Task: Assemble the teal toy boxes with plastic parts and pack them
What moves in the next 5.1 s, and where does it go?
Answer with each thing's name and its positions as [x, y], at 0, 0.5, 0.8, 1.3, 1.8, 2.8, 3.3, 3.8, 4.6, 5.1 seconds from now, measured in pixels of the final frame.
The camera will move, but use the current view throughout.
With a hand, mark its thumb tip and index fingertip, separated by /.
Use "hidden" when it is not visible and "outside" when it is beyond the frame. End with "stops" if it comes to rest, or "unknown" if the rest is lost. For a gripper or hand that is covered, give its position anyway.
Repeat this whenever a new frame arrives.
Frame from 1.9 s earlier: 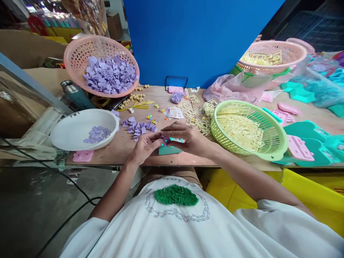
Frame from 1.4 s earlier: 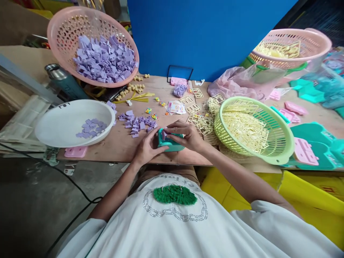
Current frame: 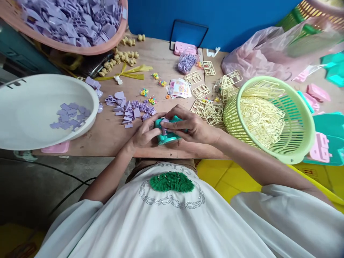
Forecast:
left hand: [163, 132]/[172, 116] [163, 130]/[173, 118] [173, 144]/[165, 114] [172, 145]/[170, 117] [171, 144]/[169, 117] stops
right hand: [171, 132]/[158, 129] [170, 133]/[161, 129] [170, 131]/[161, 128] [170, 130]/[165, 129] [167, 128]/[162, 129] [170, 134]/[163, 124] [175, 133]/[163, 125] [168, 132]/[164, 130] [170, 128]/[169, 129] [170, 129]/[168, 135]

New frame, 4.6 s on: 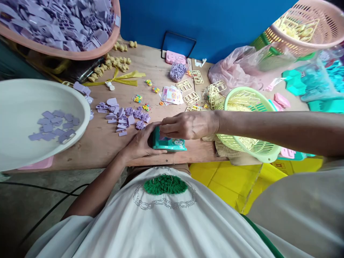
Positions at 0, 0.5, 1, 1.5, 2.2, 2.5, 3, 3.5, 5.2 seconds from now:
teal toy box: [168, 140] [168, 140] [167, 141] [166, 137] [169, 141] [172, 143] [172, 143] [180, 153] [179, 151]
purple toy door: [163, 135] [163, 135] [163, 135] [163, 135] [168, 139] [169, 140] [168, 138] [173, 154] [172, 154]
left hand: [166, 152]/[164, 125] [166, 153]/[164, 125] [165, 154]/[165, 127] [166, 153]/[161, 126] [166, 152]/[161, 125] [167, 153]/[162, 125] [169, 154]/[161, 126] [169, 154]/[165, 137] [170, 158]/[167, 141]

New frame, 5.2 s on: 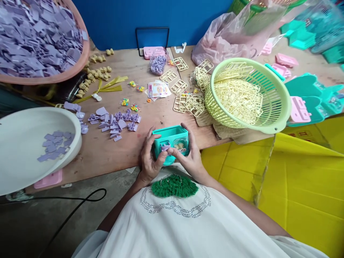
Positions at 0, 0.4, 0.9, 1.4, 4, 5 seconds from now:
purple toy door: [165, 147] [165, 146] [162, 139] [163, 136] [159, 139] hidden
left hand: [163, 151]/[159, 136] [163, 149]/[159, 138] [158, 137]/[156, 126] [169, 146]/[159, 125] [167, 155]/[159, 126] [166, 157]/[161, 128]
right hand: [166, 148]/[180, 123] [167, 148]/[179, 124] [170, 142]/[174, 121] [167, 141]/[158, 134] [166, 144]/[153, 139] [171, 145]/[162, 146]

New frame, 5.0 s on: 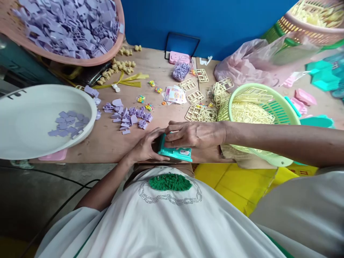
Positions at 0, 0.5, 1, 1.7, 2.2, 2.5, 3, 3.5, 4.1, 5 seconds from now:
teal toy box: [174, 148] [175, 147] [175, 147] [177, 148] [181, 156] [181, 152] [179, 148] [178, 149] [180, 142] [178, 141]
purple toy door: hidden hidden [172, 142] [174, 144] [177, 154] [175, 160] [175, 157] [173, 155] [174, 145] [171, 138]
left hand: [170, 161]/[171, 132] [169, 161]/[169, 133] [169, 160]/[170, 130] [170, 160]/[170, 130] [175, 171]/[169, 134] [177, 168]/[170, 140] [174, 163]/[170, 137] [172, 160]/[168, 136] [169, 141]/[168, 125] [169, 137]/[168, 130]
right hand: [177, 151]/[168, 150] [174, 148]/[159, 143] [178, 151]/[167, 141] [177, 151]/[173, 136] [177, 160]/[177, 146] [177, 167]/[180, 153] [175, 160]/[192, 131] [174, 158]/[187, 137] [176, 142]/[185, 122] [173, 139]/[182, 120]

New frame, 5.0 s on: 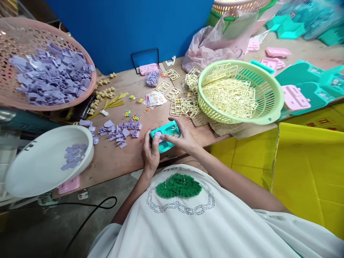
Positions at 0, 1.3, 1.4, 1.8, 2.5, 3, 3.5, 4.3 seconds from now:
teal toy box: [166, 136] [166, 131] [166, 132] [160, 142] [164, 138] [163, 137] [161, 134] [166, 136]
purple toy door: [158, 136] [159, 128] [160, 129] [153, 137] [157, 133] [158, 133] [159, 132] [161, 133]
tiny purple plastic part: hidden hidden hidden [148, 129] [160, 129] [159, 129] [155, 131] [158, 132]
left hand: [156, 135]/[156, 130] [166, 141]/[156, 123] [167, 141]/[156, 123] [144, 131]/[145, 124] [167, 140]/[155, 125] [168, 140]/[158, 130] [171, 139]/[151, 126] [173, 139]/[155, 127]
right hand: [161, 136]/[166, 118] [147, 72]/[149, 67] [146, 71]/[149, 66] [142, 127]/[146, 124] [161, 130]/[164, 132] [159, 132]/[161, 131] [156, 135]/[159, 132] [162, 134]/[164, 135]

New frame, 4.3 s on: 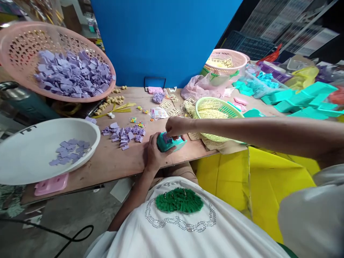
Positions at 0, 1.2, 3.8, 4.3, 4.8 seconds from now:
purple toy door: [167, 138] hidden [164, 152] stops
cream plastic parts frame: hidden hidden [139, 106] [122, 111] [163, 109]
left hand: [175, 146]/[161, 133] [170, 152]/[162, 133] [136, 105]/[135, 99] [119, 110]/[113, 100] [160, 108]/[157, 100]
right hand: [168, 139]/[172, 139] [172, 149]/[171, 137] unknown

